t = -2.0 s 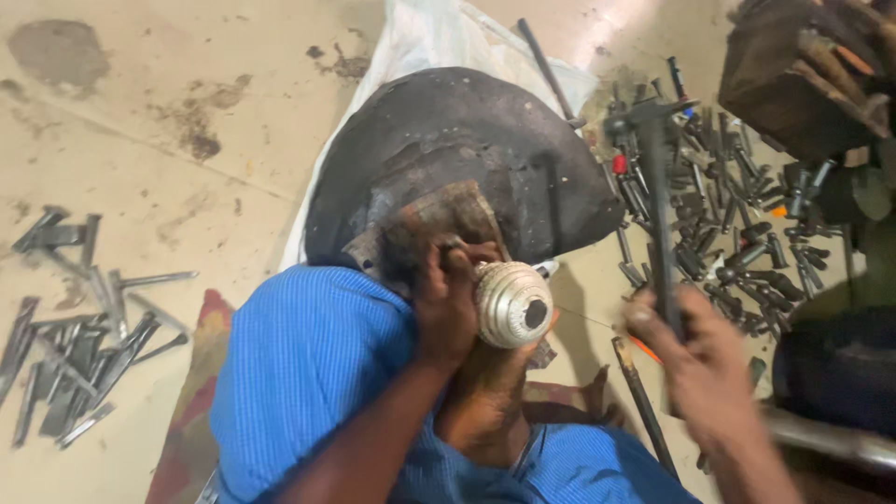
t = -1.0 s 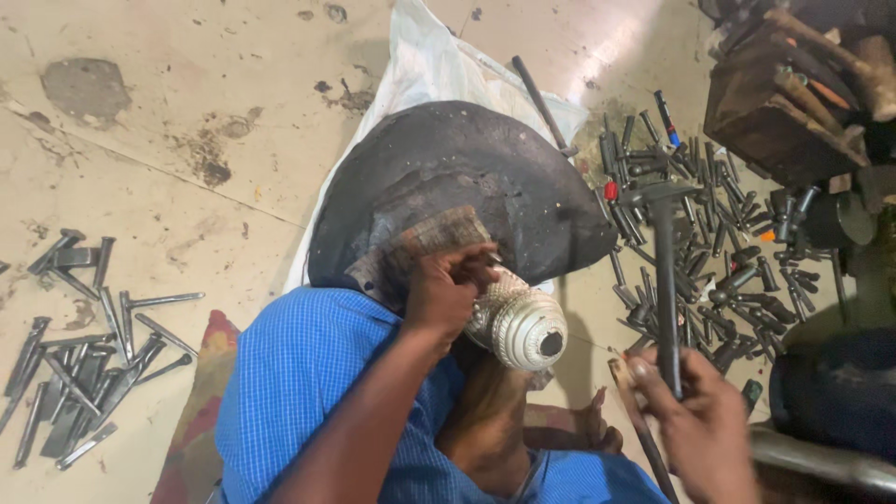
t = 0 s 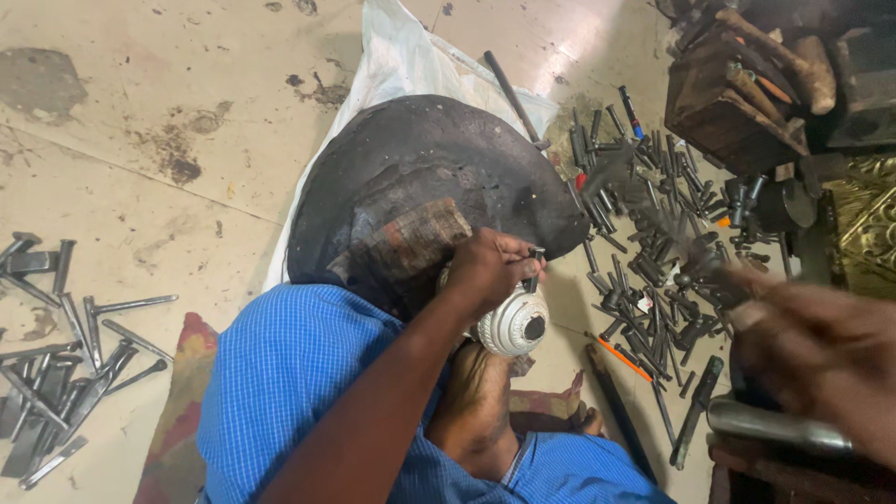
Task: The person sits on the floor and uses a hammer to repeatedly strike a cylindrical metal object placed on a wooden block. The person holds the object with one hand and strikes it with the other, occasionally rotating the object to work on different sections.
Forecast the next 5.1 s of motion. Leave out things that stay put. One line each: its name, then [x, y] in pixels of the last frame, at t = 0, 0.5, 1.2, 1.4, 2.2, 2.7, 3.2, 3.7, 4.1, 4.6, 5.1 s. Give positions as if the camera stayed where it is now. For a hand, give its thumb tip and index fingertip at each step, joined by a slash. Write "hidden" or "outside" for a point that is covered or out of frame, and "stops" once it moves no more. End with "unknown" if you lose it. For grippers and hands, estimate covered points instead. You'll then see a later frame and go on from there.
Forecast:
dark-handled hammer: [665, 231] [648, 272] [627, 253] [609, 279] [608, 189] [550, 295] [508, 327] [489, 329] [763, 252] [780, 162] [586, 273]
small steel punch: [533, 267] [528, 270] [506, 275] [502, 275] [476, 291] [466, 301] [459, 312] [434, 315] [442, 272] [519, 275] [510, 282]
left hand: [538, 266]/[541, 262] [528, 270]/[532, 265] [509, 275]/[515, 271] [502, 278]/[509, 272] [479, 293]/[485, 286] [468, 305]/[475, 297] [460, 317]/[470, 307] [451, 319]/[455, 309] [457, 279]/[459, 267] [520, 277]/[527, 267] [509, 281]/[514, 271]
right hand: [747, 321]/[742, 282] [736, 328]/[722, 282] [715, 337]/[710, 322] [699, 336]/[679, 313] [677, 387]/[664, 321] [657, 457]/[641, 345] [649, 501]/[612, 373] [641, 489]/[602, 393] [749, 406]/[784, 335] [768, 347]/[774, 290] [701, 360]/[674, 290]

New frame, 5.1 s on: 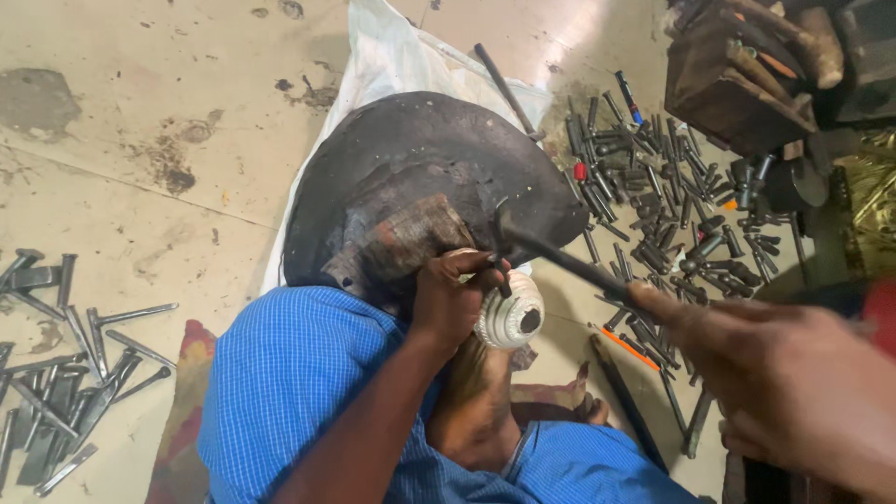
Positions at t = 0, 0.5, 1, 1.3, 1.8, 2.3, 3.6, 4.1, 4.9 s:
dark-handled hammer: [571, 263] [657, 136] [643, 212] [647, 211] [775, 267] [644, 161] [572, 169] [575, 245] [586, 256]
small steel punch: [501, 276] [503, 267] [513, 263] [516, 261] [492, 260] [506, 267] [495, 276] [499, 270] [510, 267]
left hand: [500, 275]/[505, 264] [509, 266]/[514, 255] [524, 261]/[527, 251] [526, 261]/[529, 253] [527, 256]/[533, 256] [514, 274]/[519, 267] [478, 290]/[480, 275] [486, 276]/[487, 268] [512, 265]/[515, 255]
right hand: [687, 345]/[659, 277] [704, 305]/[693, 254] [714, 302]/[707, 255] [718, 322]/[709, 279] [775, 350]/[784, 292] [716, 348]/[696, 293] [672, 379]/[645, 265] [669, 389]/[640, 274] [696, 319]/[677, 271]

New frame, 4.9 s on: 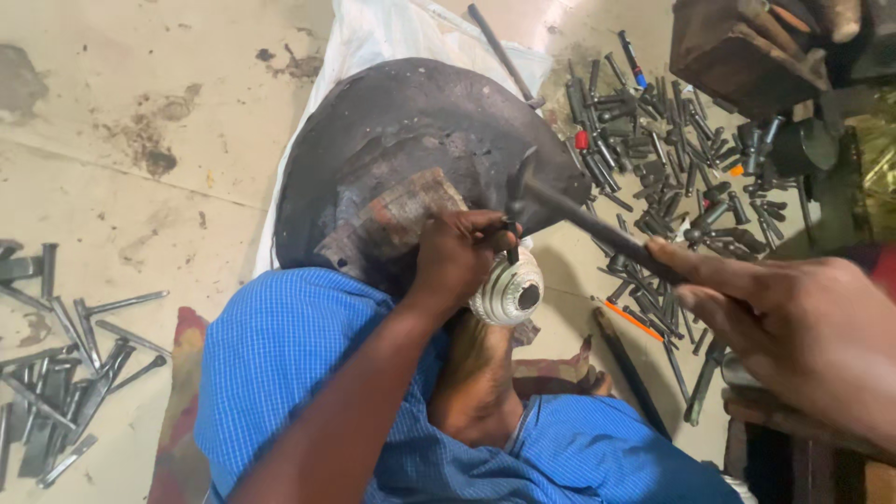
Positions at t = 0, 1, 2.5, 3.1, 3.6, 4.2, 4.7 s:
embossed silver cylindrical vessel: [505, 287] [505, 287] [521, 242] [494, 216] [497, 216] [515, 218] [510, 218]
dark-handled hammer: [591, 224] [619, 353] [608, 346] [627, 328] [594, 319] [635, 243] [648, 237]
small steel punch: [511, 241] [528, 249] stops
left hand: [516, 237]/[518, 226] [276, 403]/[245, 398] [674, 296]/[667, 204] [634, 236]/[600, 155] [629, 232]/[596, 145] [618, 224]/[594, 145] [601, 225]/[574, 131]
right hand: [702, 282]/[683, 235] [634, 401]/[621, 379] [628, 386]/[614, 365] [640, 358]/[640, 335] [603, 351]/[595, 322] [658, 316]/[667, 278] [673, 296]/[686, 254]

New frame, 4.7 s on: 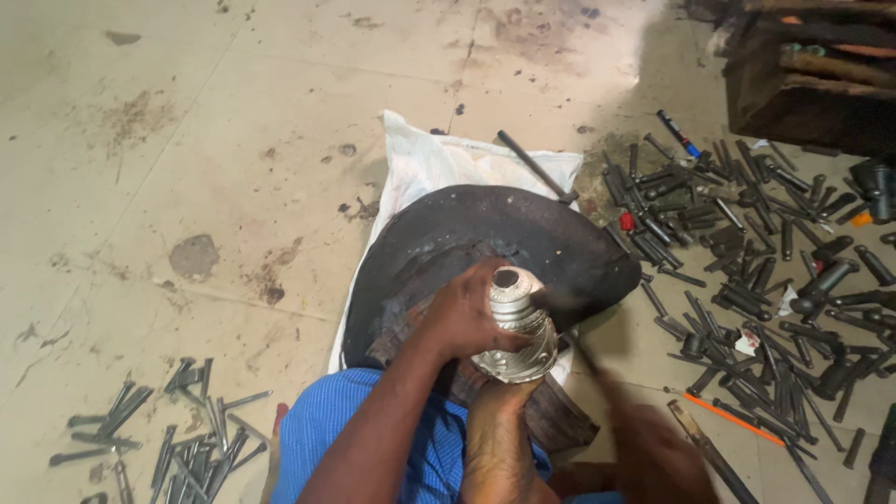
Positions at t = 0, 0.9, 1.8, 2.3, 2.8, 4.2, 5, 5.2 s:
embossed silver cylindrical vessel: [517, 325] [514, 328] [478, 354] stops
dark-handled hammer: [584, 353] [603, 339] [562, 362] [513, 361] [552, 345] [496, 350] [537, 339] [524, 349]
left hand: [530, 345]/[502, 261] [522, 348]/[507, 266] [463, 377]/[484, 296] [455, 380]/[473, 295] [454, 381]/[470, 293] [462, 373]/[462, 298] stops
right hand: [622, 415]/[621, 369] [626, 410]/[627, 365] [592, 422]/[594, 382] [568, 435]/[567, 379] [574, 409]/[568, 366] [556, 427]/[535, 382] [572, 421]/[558, 372] [567, 418]/[559, 371]

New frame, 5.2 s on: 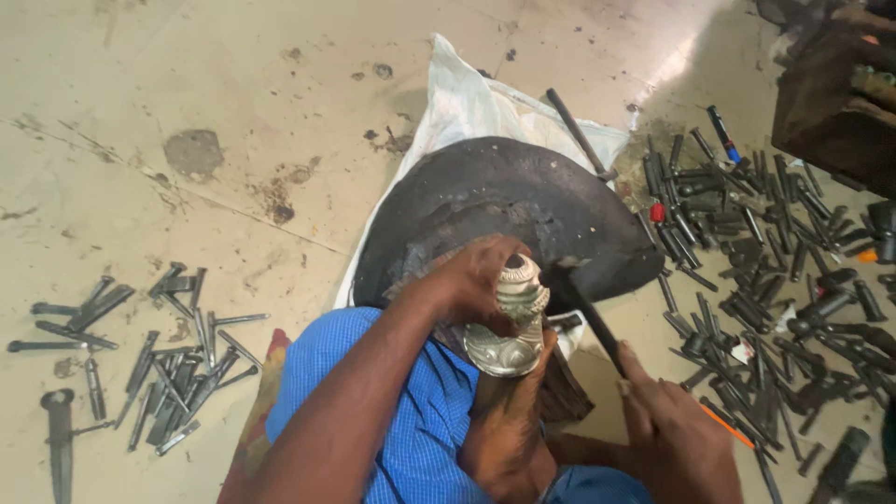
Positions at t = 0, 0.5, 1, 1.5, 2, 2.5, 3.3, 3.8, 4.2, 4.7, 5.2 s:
embossed silver cylindrical vessel: [510, 316] [515, 317] [517, 315] [515, 318] [518, 316] [521, 316] [523, 315] [524, 316] [504, 340] [503, 389] outside
dark-handled hammer: [591, 319] [631, 313] [640, 305] [621, 313] [676, 303] [692, 297] [820, 276] [711, 290] [679, 406] outside outside
left hand: [513, 332]/[526, 256] [516, 334]/[527, 253] [514, 332]/[524, 250] [516, 333]/[525, 253] [515, 335]/[527, 251] [513, 337]/[527, 248] [512, 337]/[525, 239] [508, 337]/[523, 249] [468, 370]/[510, 279] [513, 410]/[466, 313] outside
right hand: [626, 394]/[629, 348] [620, 403]/[622, 356] [623, 410]/[612, 355] [626, 419]/[609, 352] [635, 407]/[625, 344] [634, 407]/[627, 345] [640, 394]/[641, 329] [652, 390]/[654, 349] [631, 413]/[622, 396] [606, 410]/[619, 381] [516, 428]/[531, 378]

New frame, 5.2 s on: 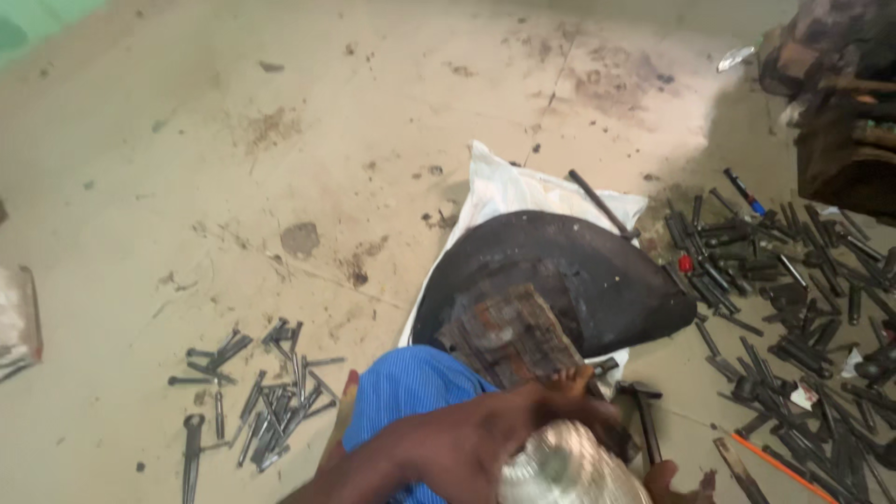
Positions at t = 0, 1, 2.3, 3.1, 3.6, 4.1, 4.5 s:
embossed silver cylindrical vessel: [567, 472] [556, 488] [549, 445] [567, 475] [565, 484] [567, 465] [521, 451]
left hand: outside/[586, 406] outside/[548, 410] [550, 481]/[571, 408] outside/[543, 409] outside/[536, 423] [599, 499]/[551, 403] [523, 466]/[525, 399]
right hand: [533, 407]/[545, 373] [556, 476]/[580, 433] [569, 493]/[556, 424] [597, 481]/[565, 449] [608, 501]/[574, 474] [606, 477]/[586, 459] [548, 476]/[564, 422]

